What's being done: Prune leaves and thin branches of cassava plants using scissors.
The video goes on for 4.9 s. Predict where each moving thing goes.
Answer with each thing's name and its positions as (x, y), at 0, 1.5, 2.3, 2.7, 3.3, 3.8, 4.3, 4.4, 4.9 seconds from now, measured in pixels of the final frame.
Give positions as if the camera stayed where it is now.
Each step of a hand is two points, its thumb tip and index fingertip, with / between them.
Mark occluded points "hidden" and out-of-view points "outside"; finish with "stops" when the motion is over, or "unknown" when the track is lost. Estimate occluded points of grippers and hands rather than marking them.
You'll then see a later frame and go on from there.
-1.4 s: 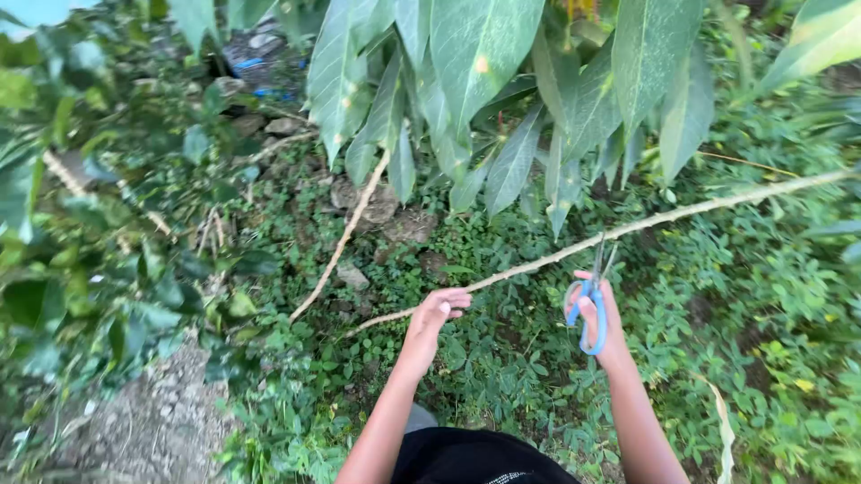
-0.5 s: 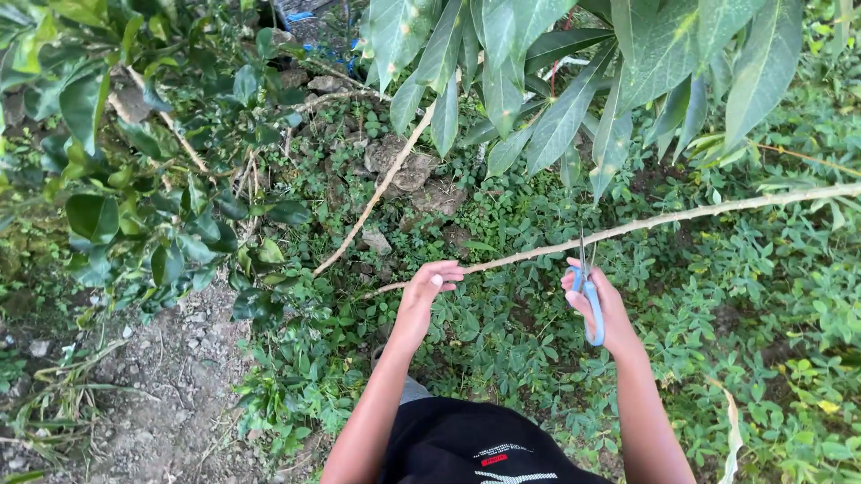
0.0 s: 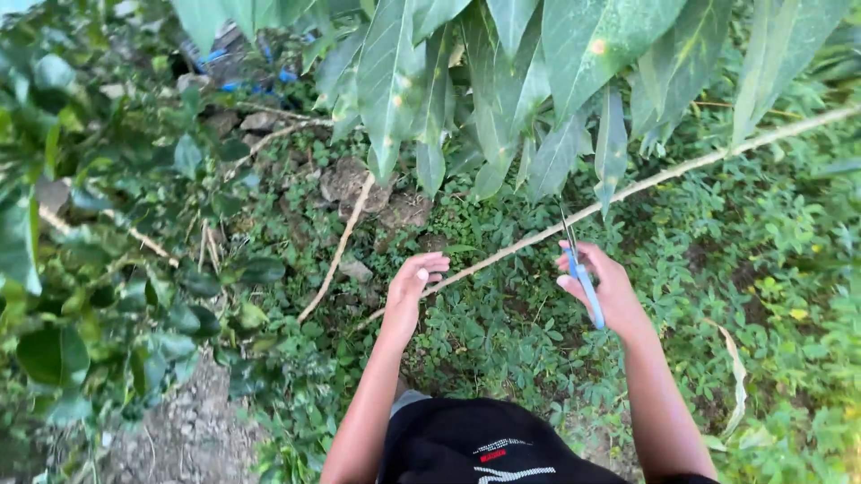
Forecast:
blue-handled scissors: (579, 270) (621, 310) (627, 301) (634, 302) (651, 307) (661, 315) (625, 285) (610, 289) (552, 294)
left hand: (424, 268)/(441, 255) (482, 256)/(501, 207) (510, 234)/(538, 190) (509, 231)/(554, 189) (505, 229)/(557, 169) (515, 227)/(551, 174) (498, 201)/(559, 169) (492, 199)/(561, 174) (496, 210)/(556, 192)
right hand: (559, 282)/(564, 245) (586, 325)/(606, 278) (594, 324)/(611, 272) (601, 325)/(616, 272) (623, 335)/(632, 282) (634, 341)/(643, 287) (592, 313)/(622, 243) (573, 312)/(605, 246) (517, 297)/(563, 257)

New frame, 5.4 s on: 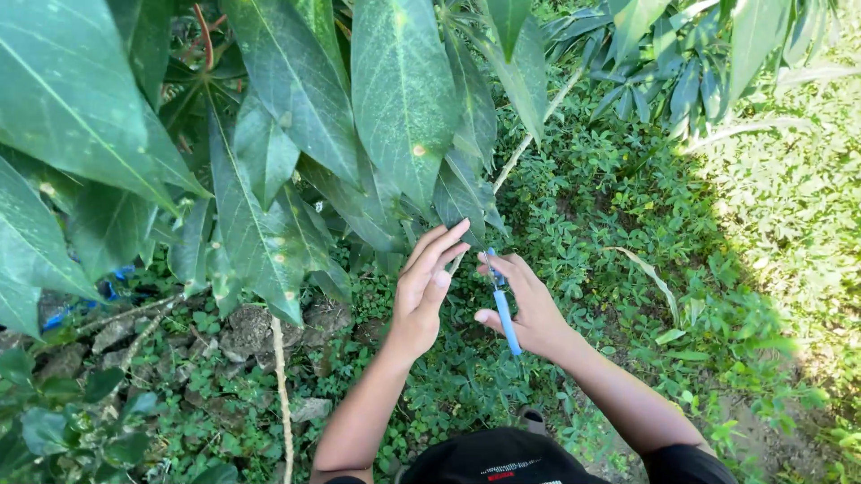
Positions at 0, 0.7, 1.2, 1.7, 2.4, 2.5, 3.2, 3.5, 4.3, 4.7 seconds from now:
blue-handled scissors: (499, 290) (491, 297) (495, 302) (499, 300) (490, 306) (492, 308) (517, 307) (515, 304) (462, 304) (463, 302)
left hand: (443, 273)/(458, 228) (443, 279)/(461, 232) (444, 279)/(464, 235) (436, 273)/(462, 227) (424, 283)/(446, 239) (427, 285)/(447, 242) (459, 277)/(481, 242) (457, 277)/(486, 240) (406, 281)/(429, 243) (412, 284)/(431, 244)
right hand: (475, 318)/(485, 255) (466, 316)/(474, 262) (473, 320)/(477, 269) (472, 322)/(482, 263) (458, 323)/(474, 274) (461, 327)/(478, 277) (486, 322)/(501, 276) (489, 320)/(500, 275) (433, 321)/(447, 268) (434, 313)/(449, 272)

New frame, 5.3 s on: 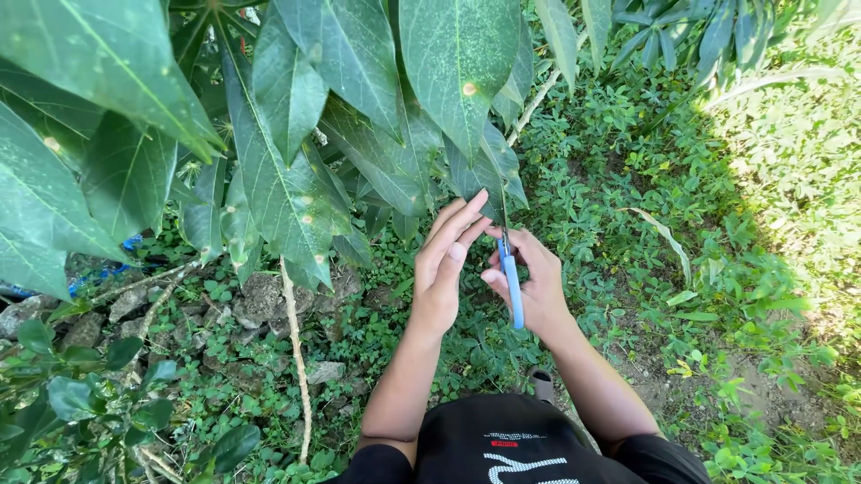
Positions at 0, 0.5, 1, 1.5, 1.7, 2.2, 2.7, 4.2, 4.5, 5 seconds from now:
blue-handled scissors: (507, 259) (517, 256) (527, 259) (523, 262) (523, 259) (521, 256) (527, 252) stops
left hand: (456, 244)/(476, 199) (469, 240)/(489, 199) (479, 245)/(497, 201) (478, 244)/(497, 202) (474, 244)/(497, 203) (473, 242)/(494, 203) (472, 236)/(492, 199) (466, 237)/(486, 200) (471, 236)/(491, 201) (471, 236)/(493, 204)
right hand: (477, 272)/(490, 227) (488, 271)/(502, 229) (504, 275)/(511, 231) (505, 293)/(507, 229) (503, 289)/(506, 227) (493, 283)/(503, 229) (506, 278)/(513, 219) (489, 287)/(498, 221) (490, 280)/(500, 221) (495, 270)/(512, 221)

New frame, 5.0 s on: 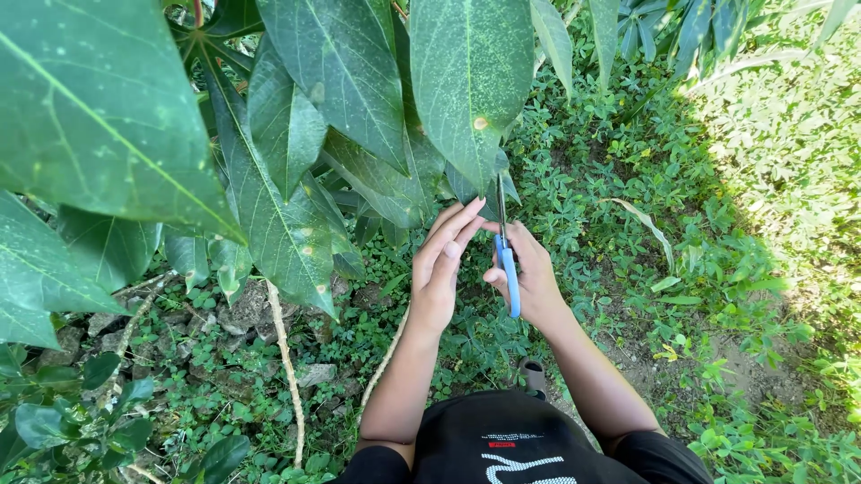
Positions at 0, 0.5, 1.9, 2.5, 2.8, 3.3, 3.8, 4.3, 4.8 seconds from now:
blue-handled scissors: (504, 250) (505, 253) (500, 253) (503, 256) (495, 250) (499, 248) (435, 284) (434, 353) (482, 291)
left hand: (451, 241)/(472, 206) (452, 240)/(477, 208) (451, 239)/(474, 207) (453, 243)/(473, 209) (457, 245)/(471, 213) (445, 268)/(453, 222) (391, 338)/(394, 290) (405, 480)/(403, 433) outside
right hand: (478, 274)/(493, 223) (477, 286)/(487, 221) (471, 276)/(483, 224) (479, 285)/(484, 224) (465, 277)/(486, 225) (475, 267)/(476, 222) (431, 313)/(403, 265) (442, 376)/(403, 355) (480, 302)/(457, 291)

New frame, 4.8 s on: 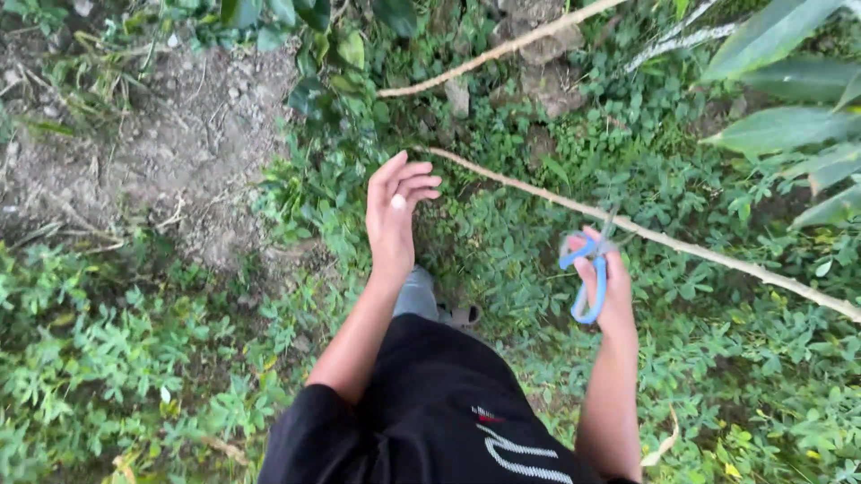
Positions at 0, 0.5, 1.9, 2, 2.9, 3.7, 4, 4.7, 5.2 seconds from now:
blue-handled scissors: (592, 259) (582, 201) outside outside outside outside outside (300, 28) (283, 61)
left hand: (400, 193)/(401, 155) (340, 114)/(341, 69) (187, 81)/(178, 49) (196, 55)/(185, 22) (138, 9)/outside outside (92, 3)/outside (106, 122)/(99, 75) (96, 210)/(90, 174)
right hand: (579, 258)/(588, 230) (563, 199)/(577, 165) (336, 13)/outside (340, 2)/outside outside outside outside (299, 54)/(269, 18) (287, 81)/(260, 60)

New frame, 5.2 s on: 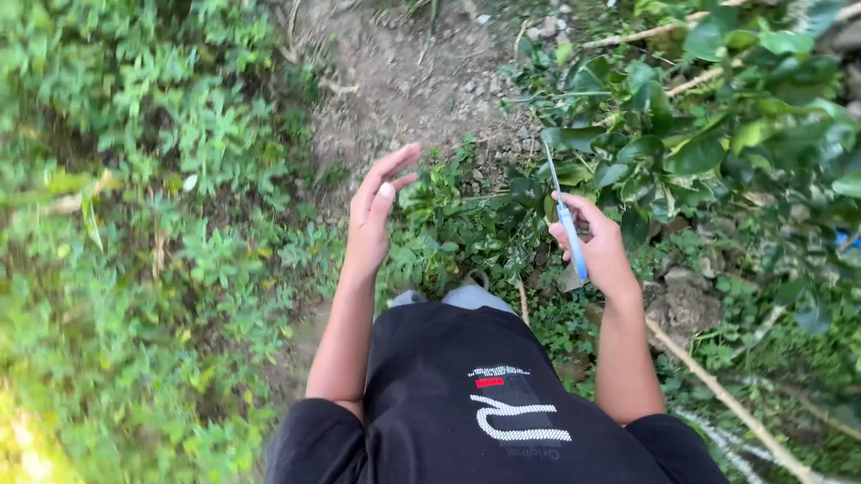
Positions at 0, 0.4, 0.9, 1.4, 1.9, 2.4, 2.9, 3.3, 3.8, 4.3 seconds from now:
blue-handled scissors: (566, 219) (541, 211) (532, 195) (524, 164) (416, 57) outside outside outside outside outside
left hand: (389, 183)/(408, 150) (407, 219)/(418, 189) (379, 266)/(382, 229) (393, 206)/(395, 162) (268, 3)/outside outside outside outside outside outside
right hand: (553, 231)/(556, 197) (531, 225)/(527, 194) (526, 207)/(512, 180) (516, 174)/(503, 146) (407, 63)/(409, 44) outside outside outside outside outside

